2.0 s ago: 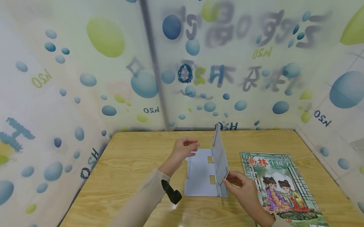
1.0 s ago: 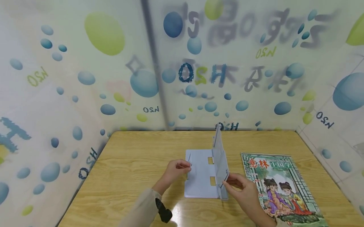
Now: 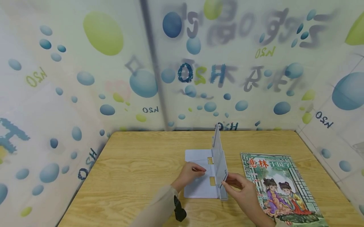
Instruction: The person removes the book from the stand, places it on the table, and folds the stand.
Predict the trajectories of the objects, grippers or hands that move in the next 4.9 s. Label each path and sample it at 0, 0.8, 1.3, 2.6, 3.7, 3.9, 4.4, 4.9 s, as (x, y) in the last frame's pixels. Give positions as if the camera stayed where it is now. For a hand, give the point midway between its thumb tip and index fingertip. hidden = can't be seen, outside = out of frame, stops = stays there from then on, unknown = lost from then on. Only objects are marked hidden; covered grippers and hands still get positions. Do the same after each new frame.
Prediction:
light blue folding book stand: (213, 169) (213, 169) (213, 169) (211, 170) (207, 169) (206, 169) stops
left hand: (202, 172) (203, 177) (204, 175) (217, 150) (202, 153) (200, 153) (194, 154) (189, 155)
right hand: (220, 179) (219, 179) (219, 179) (217, 179) (206, 179) (204, 179) (201, 180) (198, 181)

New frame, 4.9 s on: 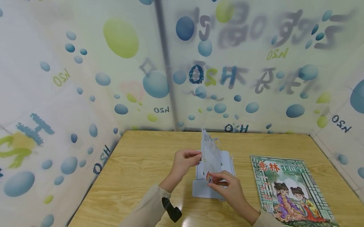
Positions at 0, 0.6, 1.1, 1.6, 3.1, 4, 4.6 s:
light blue folding book stand: (213, 167) (212, 167) (210, 167) (208, 167) (205, 171) stops
left hand: (199, 155) (192, 157) (186, 160) (181, 163) (175, 174) (175, 176) (182, 166)
right hand: (206, 180) (202, 182) (197, 184) (193, 185) (185, 192) (185, 193) (200, 186)

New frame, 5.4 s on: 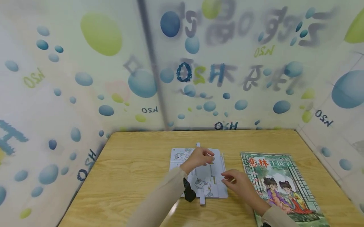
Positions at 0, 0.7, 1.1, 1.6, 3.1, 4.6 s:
left hand: (211, 157) (221, 154) (220, 155) (220, 156) (215, 157) (210, 160)
right hand: (218, 178) (223, 177) (223, 176) (222, 176) (218, 178) (212, 182)

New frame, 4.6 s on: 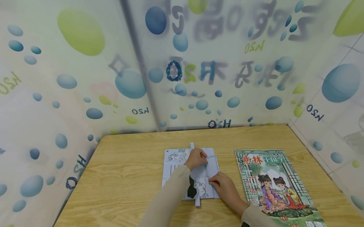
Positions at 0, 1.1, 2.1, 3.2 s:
left hand: (204, 160) (185, 151) (189, 145) (190, 148)
right hand: (207, 183) (197, 205) (193, 205) (193, 198)

